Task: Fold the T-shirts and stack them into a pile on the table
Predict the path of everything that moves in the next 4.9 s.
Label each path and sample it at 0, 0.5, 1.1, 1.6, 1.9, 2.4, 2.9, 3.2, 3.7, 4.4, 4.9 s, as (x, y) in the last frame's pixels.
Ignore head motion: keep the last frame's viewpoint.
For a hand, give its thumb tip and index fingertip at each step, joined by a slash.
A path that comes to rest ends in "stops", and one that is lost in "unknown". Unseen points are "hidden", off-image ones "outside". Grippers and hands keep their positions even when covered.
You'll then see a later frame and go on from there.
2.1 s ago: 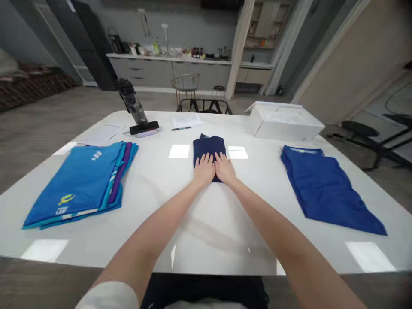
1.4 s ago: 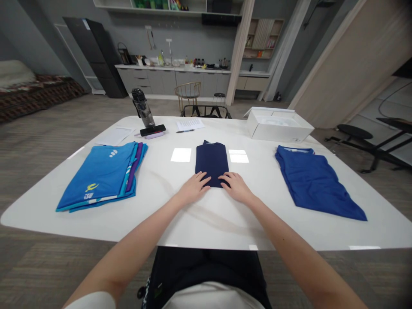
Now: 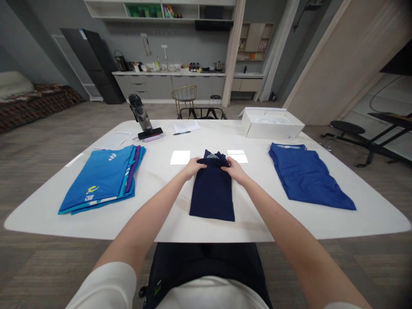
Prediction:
folded navy T-shirt: (212, 186) (248, 177) (349, 197) (323, 173) (304, 177) (306, 172) stops
blue Yantai Marathon T-shirt: (99, 177) (99, 177) (99, 177) (99, 177) (99, 177) (99, 177) (99, 177) (99, 177) (98, 175) (101, 175) (205, 154)
left hand: (208, 166)/(206, 163) (247, 154)/(245, 149) (336, 164)/(327, 160) (313, 149)/(306, 145) (288, 163)/(288, 151) (269, 167)/(270, 164) (177, 178)/(181, 176) (131, 171)/(136, 168) (118, 170)/(122, 170) (115, 162)/(119, 162) (225, 169)/(226, 173)
right hand: (221, 168)/(223, 164) (271, 160)/(272, 157) (374, 165)/(372, 159) (336, 149)/(337, 143) (307, 165)/(313, 156) (279, 168)/(277, 163) (188, 180)/(186, 180) (149, 183)/(151, 185) (149, 184)/(151, 187) (218, 154)/(218, 156) (226, 153)/(225, 154)

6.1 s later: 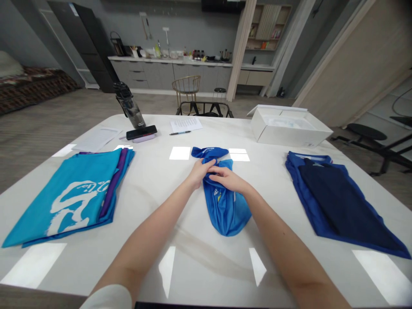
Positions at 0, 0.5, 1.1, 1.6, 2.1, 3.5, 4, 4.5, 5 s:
blue Yantai Marathon T-shirt: (222, 193) (205, 190) (200, 186) (201, 189) (208, 189) (216, 180) (220, 176) (219, 172) (217, 170)
left hand: (216, 158)/(213, 160) (167, 158)/(166, 149) (168, 145)/(168, 145) (158, 152)/(158, 150) unknown
right hand: (209, 176)/(204, 174) (211, 188)/(212, 189) (187, 162)/(191, 158) (191, 162)/(192, 161) (193, 163)/(197, 156) (228, 154)/(229, 151) (228, 147)/(234, 143) (236, 143)/(237, 143) (232, 167)/(226, 165)

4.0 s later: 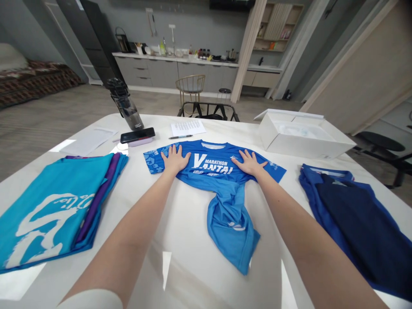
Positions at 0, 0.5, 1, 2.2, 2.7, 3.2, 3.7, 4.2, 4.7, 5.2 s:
blue Yantai Marathon T-shirt: (222, 187) (222, 183) (220, 181) (216, 187) (211, 197) (215, 207) (217, 217) (214, 219) stops
left hand: (189, 151)/(180, 145) (189, 152)/(189, 149) (225, 191)/(224, 184) (214, 234)/(219, 230) (207, 254)/(207, 253) (193, 281)/(185, 270) (184, 306)/(177, 286) (164, 300)/(156, 262) (189, 258)/(182, 227) (205, 237)/(204, 211)
right hand: (233, 156)/(240, 150) (242, 152)/(244, 152) (237, 180)/(230, 177) (235, 220)/(230, 217) (230, 244)/(228, 233) (273, 273)/(265, 255) (266, 303)/(274, 295) (252, 286)/(254, 248) (239, 254)/(242, 226) (225, 225)/(227, 203)

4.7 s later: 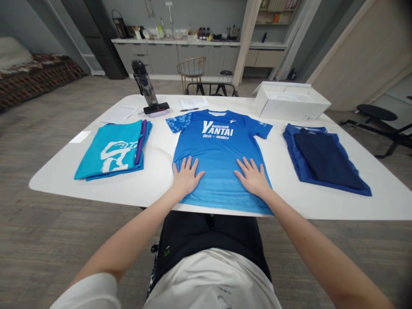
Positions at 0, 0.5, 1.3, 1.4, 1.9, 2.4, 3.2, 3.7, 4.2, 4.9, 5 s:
blue Yantai Marathon T-shirt: (219, 155) (219, 155) (219, 155) (219, 155) (219, 155) (219, 155) (219, 155) (219, 155) (224, 153) (228, 152) (229, 153)
left hand: (204, 172)/(197, 159) (213, 162)/(211, 151) (210, 145)/(207, 138) (209, 147)/(206, 139) (210, 131)/(206, 126) (202, 124)/(198, 120) (212, 129)/(210, 123) (211, 129)/(210, 124) (220, 122)/(219, 119) (232, 112)/(231, 112) (232, 112)/(231, 112)
right hand: (235, 171)/(237, 160) (226, 157)/(227, 148) (226, 145)/(229, 138) (230, 146)/(233, 139) (224, 129)/(228, 125) (235, 120)/(242, 118) (232, 123)/(233, 118) (261, 122)/(259, 120) (267, 126)/(273, 124) (266, 127)/(268, 130) (265, 127)/(267, 130)

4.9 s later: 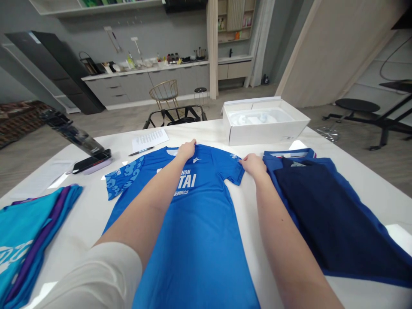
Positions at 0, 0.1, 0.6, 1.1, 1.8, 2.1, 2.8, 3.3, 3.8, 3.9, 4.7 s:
blue Yantai Marathon T-shirt: (188, 216) (189, 217) (188, 223) (164, 235) (160, 236) (161, 231) (156, 247) (156, 247) (156, 247) (156, 247) (153, 250)
left hand: (194, 146)/(195, 145) (194, 146)/(195, 145) (193, 145)/(193, 144) (172, 138)/(179, 143) (156, 166)/(158, 165) (147, 174)/(147, 170) (163, 189)/(163, 176) (166, 200)/(175, 190) (182, 238)/(190, 216) (182, 238)/(190, 216) (208, 274)/(215, 264)
right hand: (238, 160)/(242, 162) (237, 160)/(241, 163) (211, 153)/(220, 157) (143, 158)/(152, 158) (186, 152)/(188, 144) (182, 155)/(186, 149) (180, 179)/(182, 167) (181, 223)/(182, 206) (190, 253)/(191, 226) (194, 266)/(195, 236) outside

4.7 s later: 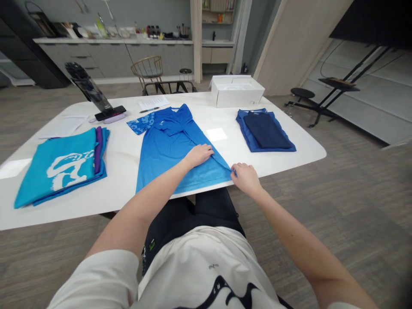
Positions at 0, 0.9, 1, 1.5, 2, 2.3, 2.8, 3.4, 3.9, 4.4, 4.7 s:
blue Yantai Marathon T-shirt: (178, 151) (174, 150) (175, 151) (174, 150) (174, 150) (175, 151) (180, 160) (180, 160) (177, 159) (176, 152) (177, 155)
left hand: (210, 154)/(213, 155) (200, 168)/(203, 166) (201, 174)/(205, 171) (192, 174)/(196, 172) (192, 184)/(195, 183) (196, 176)/(193, 175) (178, 142)/(180, 142) (168, 115)/(163, 117) (170, 116)/(165, 118) (167, 103)/(166, 104) (166, 106)/(165, 107)
right hand: (234, 171)/(232, 171) (219, 179)/(216, 173) (219, 179)/(215, 174) (215, 179)/(210, 175) (210, 181)/(209, 181) (206, 167)/(206, 166) (199, 137)/(199, 138) (181, 108)/(180, 105) (185, 107)/(185, 107) (188, 102)/(189, 102) (190, 105)/(190, 106)

